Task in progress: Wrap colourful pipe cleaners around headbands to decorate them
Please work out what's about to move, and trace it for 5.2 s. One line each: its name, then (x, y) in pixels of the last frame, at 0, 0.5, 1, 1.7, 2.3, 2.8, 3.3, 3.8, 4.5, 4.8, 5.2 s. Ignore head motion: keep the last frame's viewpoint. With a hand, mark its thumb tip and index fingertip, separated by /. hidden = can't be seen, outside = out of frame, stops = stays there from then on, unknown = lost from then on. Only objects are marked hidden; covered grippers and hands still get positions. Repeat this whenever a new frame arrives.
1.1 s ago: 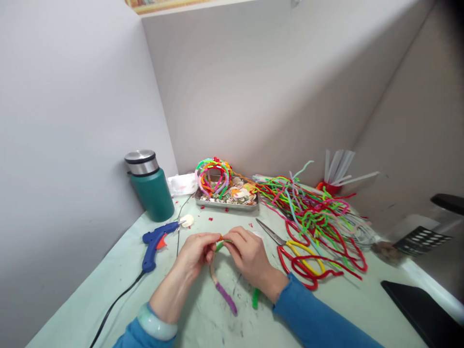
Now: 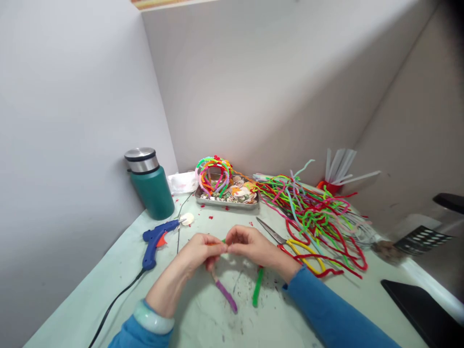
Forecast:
orange zigzag pipe cleaner: (224, 246) (224, 235) (224, 235) (224, 228) (224, 226) (227, 232) stops
left hand: (229, 248)/(226, 255) (229, 236)/(227, 238) (229, 236)/(224, 240) (220, 226)/(217, 235) (214, 225)/(212, 235) (222, 233)/(220, 236) (226, 232)/(221, 236) (227, 234)/(222, 234) (225, 232)/(220, 237) (227, 237)/(224, 240) (226, 236)/(222, 240)
right hand: (229, 249)/(227, 244) (229, 236)/(227, 237) (230, 235)/(230, 239) (235, 227)/(234, 231) (238, 224)/(237, 229) (229, 235)/(228, 229) (227, 235)/(227, 236) (229, 236)/(228, 236) (231, 233)/(229, 234) (229, 236)/(228, 240) (231, 234)/(231, 238)

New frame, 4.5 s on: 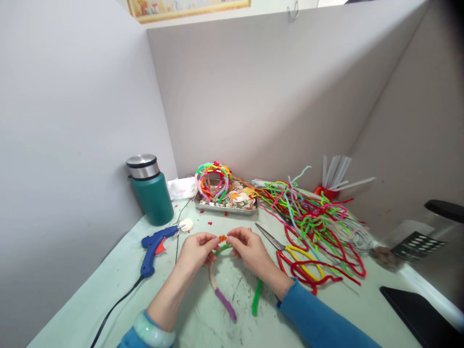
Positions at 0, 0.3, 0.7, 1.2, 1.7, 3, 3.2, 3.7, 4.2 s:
orange zigzag pipe cleaner: (223, 238) (223, 240) (224, 238) (222, 240) (227, 234) (223, 227) stops
headband wrapped in multicoloured pipe cleaners: (225, 246) (225, 246) (225, 246) (225, 246) (225, 246) (231, 231) (225, 231) (224, 228) (230, 231)
left hand: (224, 238)/(219, 243) (226, 243)/(223, 246) (225, 242)/(221, 246) (228, 244)/(222, 244) (223, 237)/(219, 242) (214, 226)/(212, 231) (212, 226)/(214, 225) (208, 227)/(215, 229) (215, 232)/(214, 228)
right hand: (230, 239)/(228, 240) (228, 242)/(227, 246) (230, 240)/(230, 244) (231, 240)/(230, 243) (238, 232)/(236, 237) (236, 236)/(231, 221) (236, 236)/(229, 226) (241, 232)/(234, 224) (240, 237)/(236, 229)

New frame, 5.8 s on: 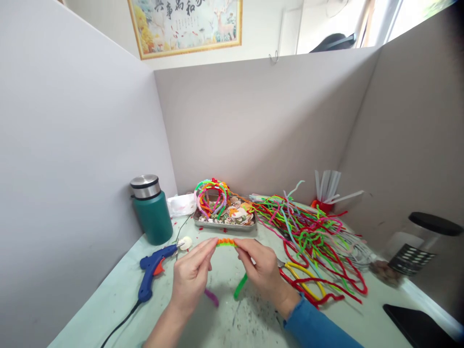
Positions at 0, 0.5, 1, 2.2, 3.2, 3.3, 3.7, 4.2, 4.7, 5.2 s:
right hand: (241, 251)/(233, 242) (241, 250)/(235, 242) (240, 251)/(232, 243) (238, 254)/(229, 245) (237, 254)/(225, 244) (237, 255)/(223, 245) (235, 250)/(233, 231) (237, 252)/(230, 238) (237, 252)/(234, 247) (243, 246)/(239, 242)

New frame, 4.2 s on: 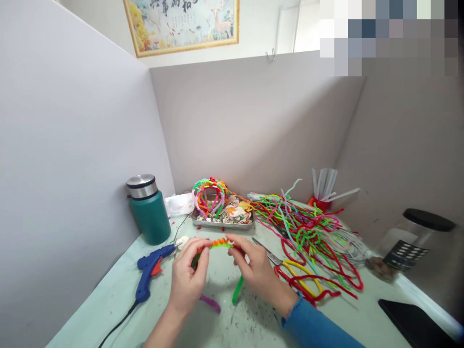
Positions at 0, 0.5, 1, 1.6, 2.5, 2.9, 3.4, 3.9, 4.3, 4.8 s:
orange zigzag pipe cleaner: (220, 241) (222, 244) (223, 238) (226, 237) (224, 240) (225, 243) (224, 245) (223, 242) (209, 236) (225, 250)
headband wrapped in multicoloured pipe cleaners: (222, 246) (222, 247) (225, 243) (227, 241) (225, 244) (226, 247) (225, 248) (224, 247) (224, 251) (221, 255)
left hand: (207, 251)/(213, 246) (210, 252)/(215, 246) (211, 251)/(210, 242) (212, 251)/(214, 244) (213, 250)/(212, 243) (215, 252)/(219, 245) (215, 253)/(218, 246) (210, 246)/(212, 246) (199, 241)/(200, 242) (214, 249)/(215, 252)
right hand: (234, 251)/(227, 238) (235, 251)/(231, 246) (240, 245)/(236, 241) (241, 243)/(237, 240) (239, 248)/(233, 246) (236, 251)/(231, 240) (235, 252)/(227, 247) (235, 250)/(231, 239) (235, 254)/(232, 251) (229, 253)/(226, 247)

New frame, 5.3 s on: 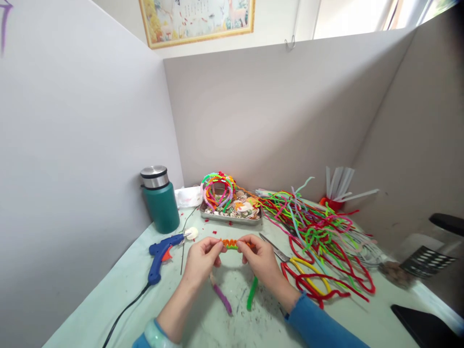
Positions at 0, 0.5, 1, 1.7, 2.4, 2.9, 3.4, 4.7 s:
orange zigzag pipe cleaner: (230, 243) (230, 246) (227, 247) (229, 252) (229, 253) (230, 254) (231, 251) (199, 257)
left hand: (226, 242)/(224, 248) (227, 244)/(226, 254) (228, 247)/(228, 256) (230, 248)/(230, 255) (228, 250)/(227, 254) (229, 253)/(229, 260) (231, 251)/(229, 257) (187, 261)/(186, 268)
right hand: (239, 242)/(237, 246) (237, 245)/(236, 251) (236, 248)/(234, 242) (235, 251)/(232, 256) (235, 253)/(232, 257) (236, 254)/(234, 259) (237, 247)/(233, 252) (243, 261)/(237, 261)

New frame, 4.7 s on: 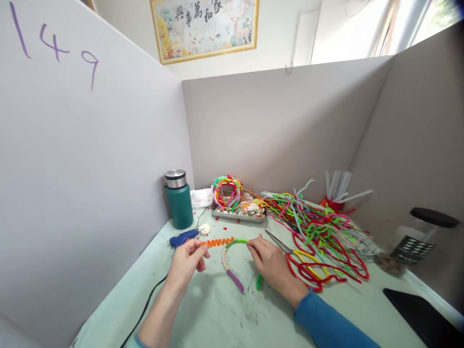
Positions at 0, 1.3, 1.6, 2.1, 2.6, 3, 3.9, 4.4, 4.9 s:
orange zigzag pipe cleaner: (218, 242) (246, 224) (251, 223) (241, 223) (245, 230) hidden hidden (247, 236) (246, 237)
headband wrapped in multicoloured pipe cleaners: (240, 242) (247, 230) (244, 228) (248, 235) (249, 234) stops
left hand: (209, 243)/(207, 250) (237, 225)/(236, 232) (237, 225)/(237, 231) (240, 229)/(238, 223) (242, 234)/(242, 231) (244, 234)/(242, 233) (248, 236)/(245, 235) (244, 232)/(243, 234) (243, 232)/(242, 233)
right hand: (253, 247)/(247, 248) (259, 239)/(261, 232) (250, 228)/(249, 215) (247, 222)/(241, 224) (249, 226)/(243, 231) (250, 227)/(244, 231) (252, 228)/(247, 232) (251, 229)/(248, 234) (247, 230)/(248, 234)

